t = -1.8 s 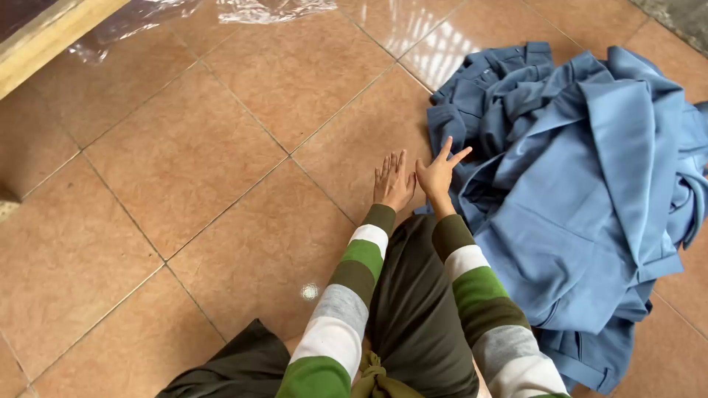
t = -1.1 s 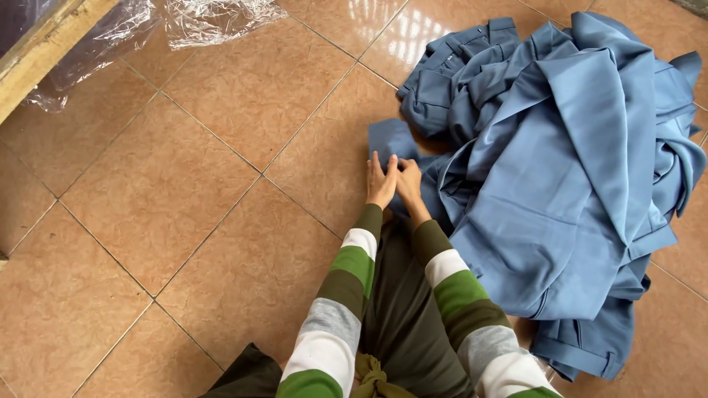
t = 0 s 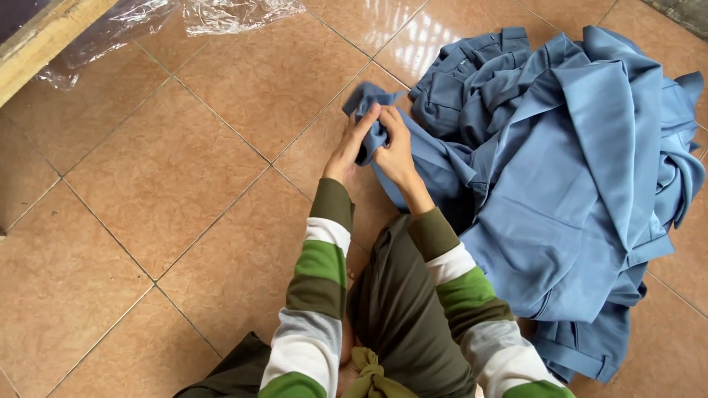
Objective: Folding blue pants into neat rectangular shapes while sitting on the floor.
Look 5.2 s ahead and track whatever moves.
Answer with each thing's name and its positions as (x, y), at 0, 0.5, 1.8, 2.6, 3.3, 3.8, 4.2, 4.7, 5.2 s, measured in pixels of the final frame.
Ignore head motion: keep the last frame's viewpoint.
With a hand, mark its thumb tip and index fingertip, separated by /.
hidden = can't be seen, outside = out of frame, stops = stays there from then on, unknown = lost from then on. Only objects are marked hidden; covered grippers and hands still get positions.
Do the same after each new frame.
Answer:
blue pants: (423, 157) (384, 159) (311, 123) (248, 201) (244, 198) (241, 200) (245, 202) (228, 211) (232, 223)
left hand: (380, 99)/(365, 101) (343, 128)/(337, 124) (304, 133)/(304, 133) (198, 206)/(218, 219) (296, 263)/(266, 245) (297, 266)/(274, 240) (279, 263)/(274, 252) (239, 254)/(231, 245) (173, 227)/(165, 237)
right hand: (374, 139)/(363, 120) (421, 145)/(432, 135) (356, 187)/(379, 125) (279, 222)/(294, 209) (279, 239)/(292, 217) (273, 262)/(292, 215) (292, 266)/(292, 223) (276, 233)/(271, 216) (258, 189)/(258, 163)

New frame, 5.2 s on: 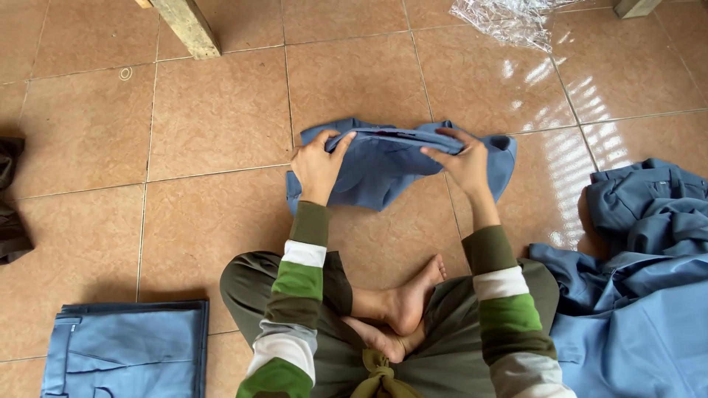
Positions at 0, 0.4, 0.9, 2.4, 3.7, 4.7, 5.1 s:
blue pants: (389, 161) (398, 172) (392, 189) (390, 192) (484, 36) (405, 176) (350, 172)
left hand: (352, 134)/(336, 138) (366, 128)/(342, 107) (400, 158)/(392, 134) (388, 141)/(386, 156) (279, 42)/(288, 18) (368, 210)/(351, 190) (311, 202)/(286, 188)
right hand: (425, 151)/(439, 132) (441, 128)/(457, 147) (413, 172)/(420, 138) (382, 183)/(376, 156) (646, 50)/(652, 55) (413, 222)/(413, 216) (437, 214)/(440, 207)

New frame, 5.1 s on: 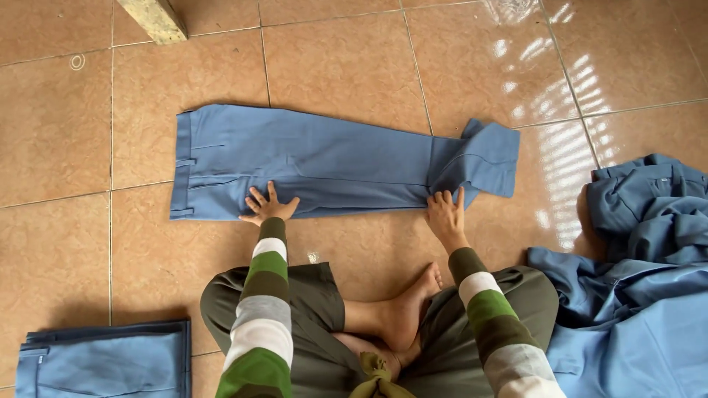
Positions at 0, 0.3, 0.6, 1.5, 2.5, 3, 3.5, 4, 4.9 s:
blue pants: (337, 166) (341, 166) (324, 165) (282, 160) (286, 160) (280, 165) (284, 163) (286, 162) (257, 163)
left hand: (295, 198)/(268, 183) (358, 207)/(341, 183) (338, 208)/(318, 188) (362, 209)/(354, 186) (363, 216)/(357, 188) (364, 217)/(357, 189) (361, 214)/(356, 187) (360, 212)/(357, 187) (364, 212)/(346, 196)
right hand: (430, 210)/(433, 203) (418, 209)/(418, 203) (452, 207)/(456, 196) (414, 169)/(417, 184) (454, 169)/(469, 158) (438, 181)/(469, 175) (420, 179)/(444, 166) (395, 164)/(426, 147) (325, 175)/(346, 139)

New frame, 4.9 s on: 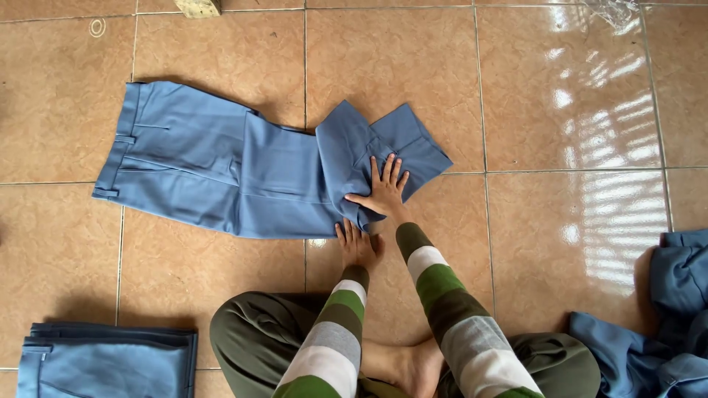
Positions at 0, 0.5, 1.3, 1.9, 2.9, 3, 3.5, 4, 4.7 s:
blue pants: (271, 175) (287, 179) (300, 179) (301, 180) (305, 183) (305, 183) (308, 182) (307, 183) (299, 181)
left hand: (382, 239)/(364, 219) (378, 237)/(363, 212) (377, 238)/(367, 211) (376, 236)/(378, 215) (380, 240)/(381, 218) (370, 219)/(371, 205) (381, 211)/(359, 178) stops
right hand: (345, 197)/(374, 157) (425, 194)/(431, 184) (484, 229)/(498, 217) (497, 209)/(508, 198) (389, 225)/(407, 201) (390, 225)/(406, 201) (391, 213)/(397, 192) (494, 218)/(514, 207) (445, 208)/(464, 196)

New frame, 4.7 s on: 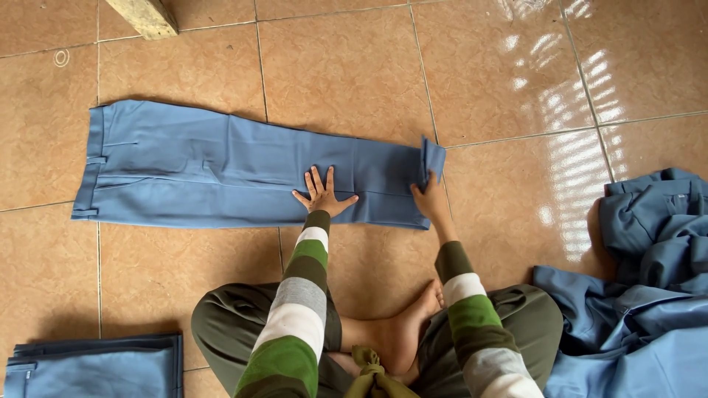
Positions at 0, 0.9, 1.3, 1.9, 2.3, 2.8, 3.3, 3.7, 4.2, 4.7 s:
blue pants: (271, 175) (292, 184) (312, 189) (304, 186) (289, 185) (273, 186) (274, 185) (276, 184) (312, 194) (308, 195)
left hand: (356, 196)/(328, 167) (361, 202)/(342, 176) (321, 208)/(293, 185) (324, 211)/(295, 185) (322, 205)/(295, 186) (312, 196)/(294, 186) (309, 202)/(296, 191) (310, 205)/(297, 190) (345, 209)/(338, 206) (319, 210)/(303, 186)
right hand: (411, 185)/(428, 172) (434, 200)/(446, 183) (455, 206)/(468, 190) (417, 193)/(431, 180) (356, 204)/(368, 187) (312, 215)/(312, 188) (366, 202)/(373, 187) (368, 206)/(383, 188) (409, 205)/(419, 185) (391, 205)/(410, 185)

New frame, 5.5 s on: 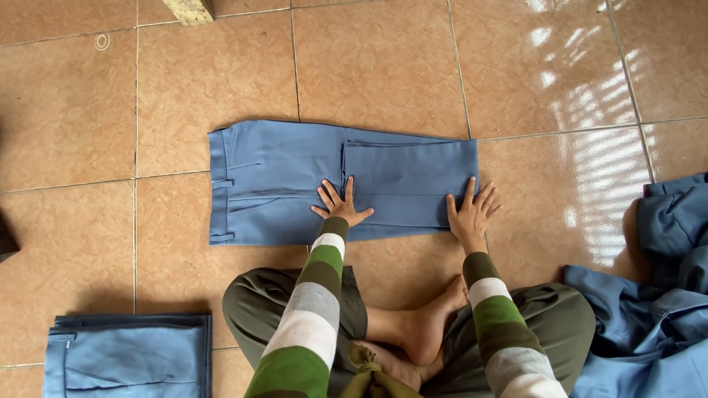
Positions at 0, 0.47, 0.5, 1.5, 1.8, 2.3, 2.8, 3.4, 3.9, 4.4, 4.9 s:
blue pants: (341, 184) (341, 183) (341, 183) (340, 183) (340, 184) (339, 185) (317, 185) (314, 186) (347, 194) (395, 190) (396, 187)
left hand: (373, 209)/(347, 177) (373, 209)/(346, 177) (372, 209)/(346, 177) (371, 208)/(344, 177) (372, 209)/(344, 178) (372, 209)/(344, 178) (372, 209)/(344, 178) (371, 211)/(343, 179) (395, 213)/(372, 187) (349, 206)/(325, 183) (350, 205)/(326, 183)
right hand: (448, 193)/(474, 178) (385, 194)/(389, 172) (390, 192)/(394, 170) (394, 191)/(398, 171) (443, 180)/(455, 165) (456, 193)/(473, 190) (389, 194)/(402, 174) (383, 197)/(395, 176) (417, 200)/(431, 181) (467, 201)/(485, 183) (466, 197)/(481, 181)

